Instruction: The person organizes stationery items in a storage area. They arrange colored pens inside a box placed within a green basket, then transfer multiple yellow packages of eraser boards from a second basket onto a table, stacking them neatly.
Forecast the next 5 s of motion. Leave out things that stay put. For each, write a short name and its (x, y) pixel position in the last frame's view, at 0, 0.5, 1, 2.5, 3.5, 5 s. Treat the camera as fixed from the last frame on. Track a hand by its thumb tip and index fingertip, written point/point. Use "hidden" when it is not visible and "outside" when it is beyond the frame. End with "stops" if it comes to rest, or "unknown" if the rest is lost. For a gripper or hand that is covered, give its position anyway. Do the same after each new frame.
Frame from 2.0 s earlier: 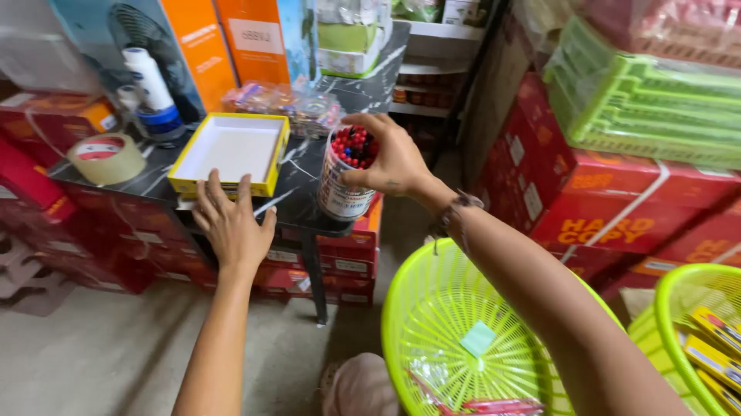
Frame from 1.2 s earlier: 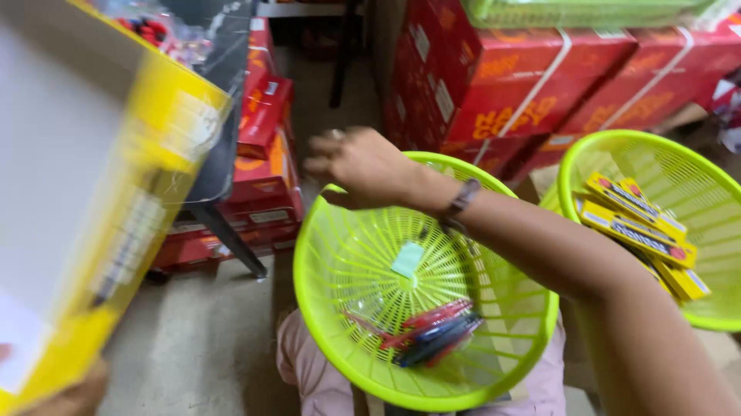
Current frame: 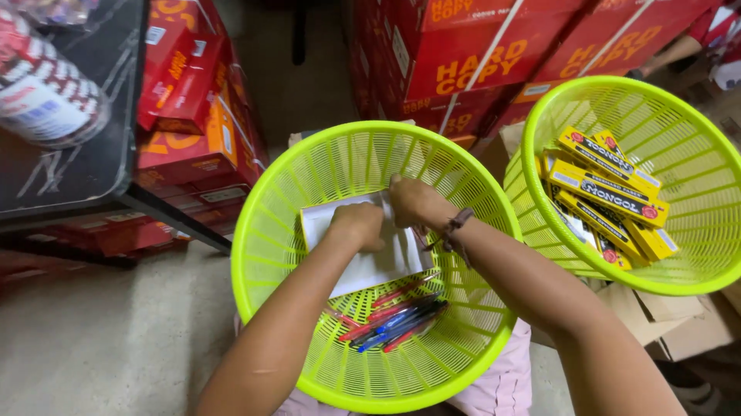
shallow yellow box with white inside: (364, 245) (362, 256) (370, 267) (370, 267) (368, 261) (356, 267)
red pen: (399, 292) (401, 271) (403, 249) (405, 253) (405, 253) hidden
blue pen: (394, 320) (394, 320) (394, 320) (382, 268) (390, 262) (390, 262)
left hand: (375, 244)/(369, 229) (406, 305)/(403, 309) (371, 252)/(378, 248) (365, 246)/(377, 245) (346, 227)/(351, 223) (408, 316)/(405, 320)
right hand: (403, 218)/(402, 193) (382, 222)/(398, 218) (384, 210)/(390, 196) (392, 220)/(387, 203) (365, 340)/(363, 338) (381, 214)/(387, 203)

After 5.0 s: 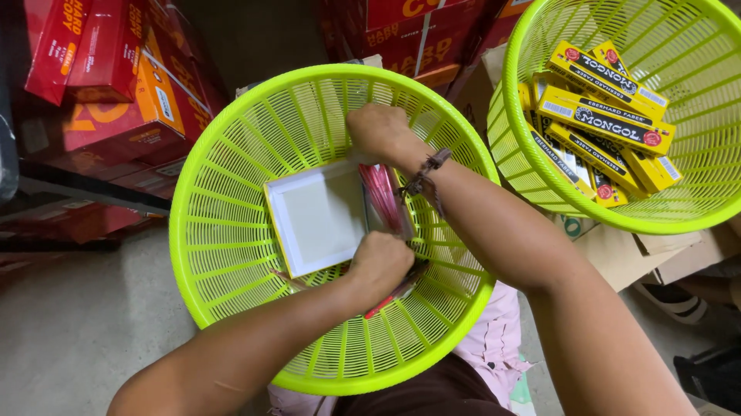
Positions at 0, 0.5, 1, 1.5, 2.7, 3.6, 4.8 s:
shallow yellow box with white inside: (336, 215) (341, 208) (361, 218) (350, 210) (356, 212) stops
red pen: hidden (372, 276) (338, 236) (367, 215) (371, 221) hidden hidden
blue pen: (379, 301) (379, 301) (379, 301) (379, 301) (371, 192) (383, 211) (383, 211)
black pen: hidden hidden hidden hidden (377, 274) (377, 274) (365, 226)
left hand: (398, 261)/(395, 265) (403, 249)/(389, 237) (343, 193)/(331, 184) (350, 208)/(344, 192) (362, 209)/(360, 196) (348, 217)/(347, 202) (356, 188)/(352, 194)
right hand: (358, 153)/(365, 140) (369, 179)/(366, 170) (370, 174)/(375, 169) (372, 187)/(368, 176) (369, 172)/(371, 171) (357, 195)/(356, 179) (360, 169)/(359, 160)

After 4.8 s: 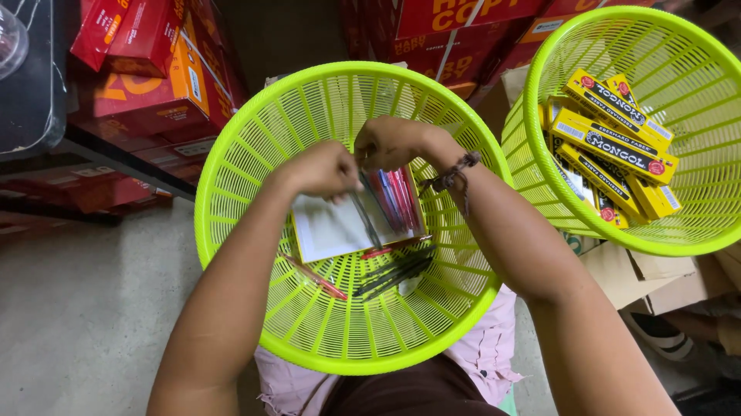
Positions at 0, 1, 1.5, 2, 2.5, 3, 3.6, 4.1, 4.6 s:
black pen: (388, 274) (388, 274) (383, 291) (339, 212) (363, 212) (359, 203) stops
red pen: (394, 247) (394, 247) (394, 247) (394, 247) (394, 247) (373, 221) (346, 187) (351, 202) (355, 217)
red pen: (317, 278) (317, 278) (317, 278) (317, 278) (317, 278) (317, 278) (317, 278) (317, 278) (314, 303)
left hand: (359, 185)/(355, 191) (393, 276)/(390, 276) (395, 287)/(394, 258) (341, 211)/(331, 226) (364, 235)/(346, 233) (384, 266)/(385, 265) (314, 181)/(325, 180) (340, 199)/(341, 189) (326, 175)/(332, 173)
right hand: (364, 168)/(364, 160) (361, 179)/(349, 179) (362, 166)/(358, 161) (349, 164)/(350, 161) (365, 190)/(367, 175) (366, 183)/(369, 172) (361, 192)/(361, 192) (375, 239)/(378, 223) (344, 283)/(340, 281)

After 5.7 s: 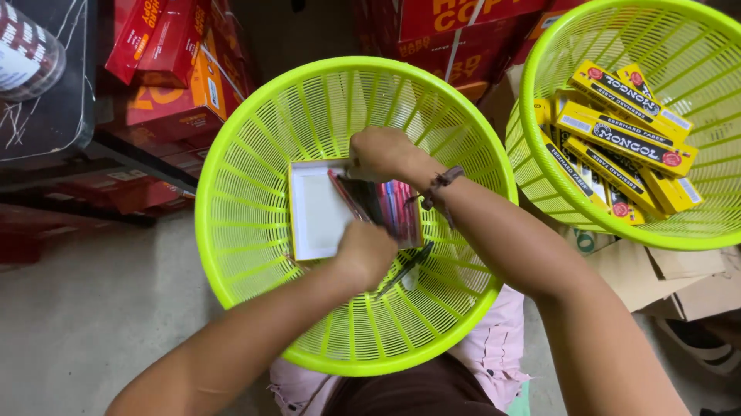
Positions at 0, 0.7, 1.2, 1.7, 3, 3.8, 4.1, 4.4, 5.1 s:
shallow yellow box with white inside: (353, 208) (358, 215) (360, 199) (362, 197) (364, 230) (360, 232) (337, 221) (318, 257) (356, 227)
green plastic basket: (355, 216) (355, 216) (355, 216) (355, 216) (355, 216) (355, 216) (355, 216) (327, 233) (363, 243)
red pen: hidden (339, 238) (310, 223) (310, 223) hidden hidden hidden hidden hidden
black pen: (405, 269) (405, 269) (371, 228) (334, 183) hidden hidden hidden hidden hidden
left hand: (372, 259)/(371, 258) (344, 206)/(328, 202) (332, 187)/(323, 183) (318, 174)/(317, 185) (353, 232)/(349, 234) (375, 231)/(338, 214) (308, 234)/(252, 177) (214, 316)/(115, 291) (269, 334)/(250, 292)
right hand: (349, 172)/(362, 163) (393, 228)/(394, 221) (382, 277)/(385, 272) (337, 163)/(329, 147) (394, 189)/(387, 160) (413, 208)/(411, 195) (409, 189)/(397, 169) (373, 173)/(369, 169) (452, 206)/(441, 186)

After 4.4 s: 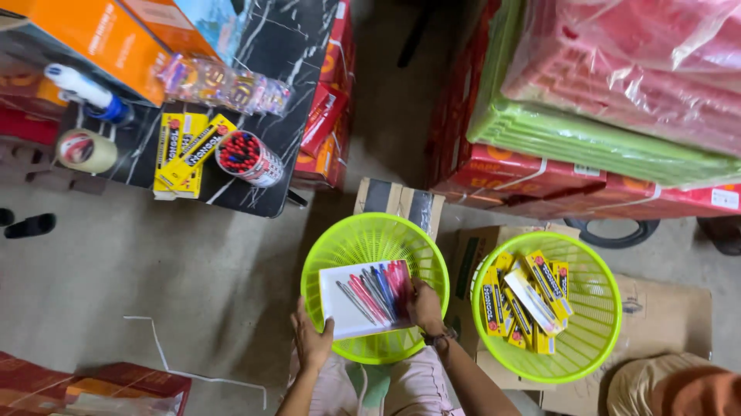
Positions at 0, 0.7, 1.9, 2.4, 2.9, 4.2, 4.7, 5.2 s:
shallow yellow box with white inside: (367, 298) (388, 279) stops
green plastic basket: (375, 288) (388, 295) (404, 295) stops
green plastic basket: (546, 307) (546, 307) (589, 312) (566, 312) hidden (613, 296) (614, 289) (646, 279)
bunch of yellow Mongol packs: (188, 154) (188, 154) (188, 154) (188, 154) (204, 148) (415, 284) (403, 280) (403, 280)
left hand: (332, 319)/(303, 296) (335, 323)/(332, 300) (544, 349)/(542, 339) (428, 300)/(429, 292) (211, 178)/(166, 154) (410, 326)/(407, 292) (533, 324)/(535, 313) (538, 309)/(536, 295)
right hand: (409, 288)/(408, 283) (433, 315)/(434, 303) (544, 335)/(556, 326) (542, 341)/(538, 340) unknown

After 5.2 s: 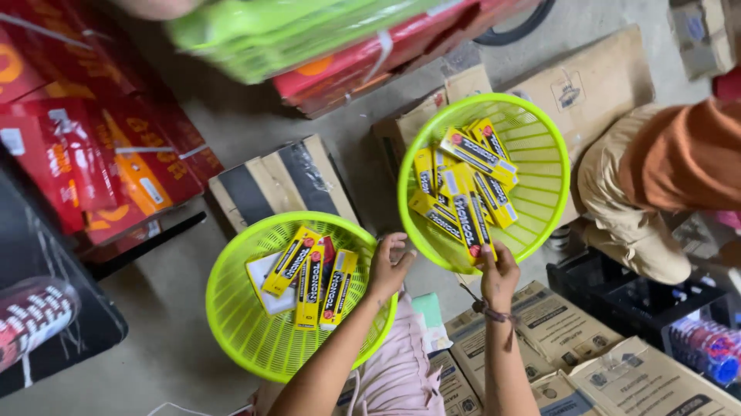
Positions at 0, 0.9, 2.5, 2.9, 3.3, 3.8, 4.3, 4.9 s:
clear jar of pens: (32, 319) (32, 319) outside outside outside stops
green plastic basket: (301, 297) (272, 270) hidden hidden hidden hidden hidden hidden
green plastic basket: (484, 183) (387, 313) (193, 310) stops
yellow Mongol pack: hidden hidden (160, 279) (160, 279) (160, 279) (248, 280) (234, 306) (55, 328)
left hand: (411, 254)/(404, 238) (177, 335)/(160, 322) outside outside outside (156, 365)/(171, 335) (226, 317)/(229, 289) (75, 330)/(59, 312)
right hand: (483, 246)/(486, 239) (436, 373)/(438, 348) unknown

